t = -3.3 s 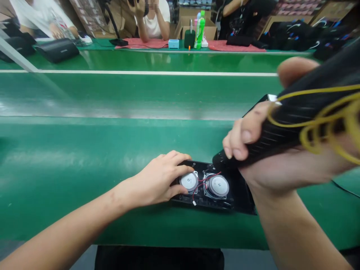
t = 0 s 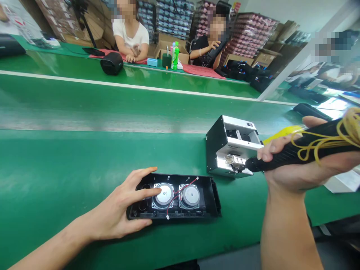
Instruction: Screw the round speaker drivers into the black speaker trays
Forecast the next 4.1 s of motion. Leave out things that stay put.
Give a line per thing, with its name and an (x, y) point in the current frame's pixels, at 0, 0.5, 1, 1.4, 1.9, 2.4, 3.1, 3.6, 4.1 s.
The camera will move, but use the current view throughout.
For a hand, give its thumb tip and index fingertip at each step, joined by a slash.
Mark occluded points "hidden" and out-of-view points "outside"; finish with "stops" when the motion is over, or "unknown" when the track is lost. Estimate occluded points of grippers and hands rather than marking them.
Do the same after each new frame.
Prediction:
black electric screwdriver with yellow rubber bands: (309, 146) (258, 145) (205, 143) (157, 141) (152, 143) (130, 149) (140, 144) (236, 148) (315, 152)
left hand: (147, 216)/(161, 192) (147, 224)/(159, 198) (148, 223)/(159, 199) (150, 222)/(160, 198) (150, 222)/(160, 198) (151, 221)/(161, 196) (150, 220)/(161, 197) (146, 219)/(158, 197) (178, 224)/(191, 198)

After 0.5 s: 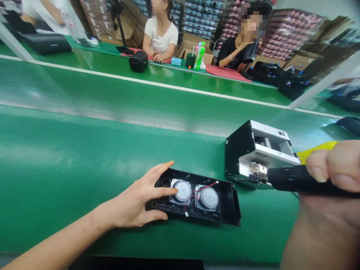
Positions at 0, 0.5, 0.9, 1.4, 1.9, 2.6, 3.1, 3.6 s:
black electric screwdriver with yellow rubber bands: (305, 155) (244, 145) (195, 137) (189, 139) (176, 141) (182, 138) (279, 155) outside
left hand: (164, 214)/(178, 193) (166, 214)/(178, 193) (168, 213)/(178, 193) (168, 213)/(178, 193) (168, 212)/(179, 191) (168, 212)/(179, 192) (164, 210)/(177, 191) (193, 221)/(209, 199)

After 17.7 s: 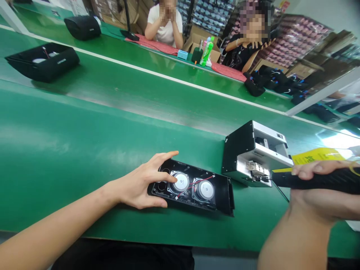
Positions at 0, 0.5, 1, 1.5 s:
black electric screwdriver with yellow rubber bands: hidden hidden (221, 173) (206, 166)

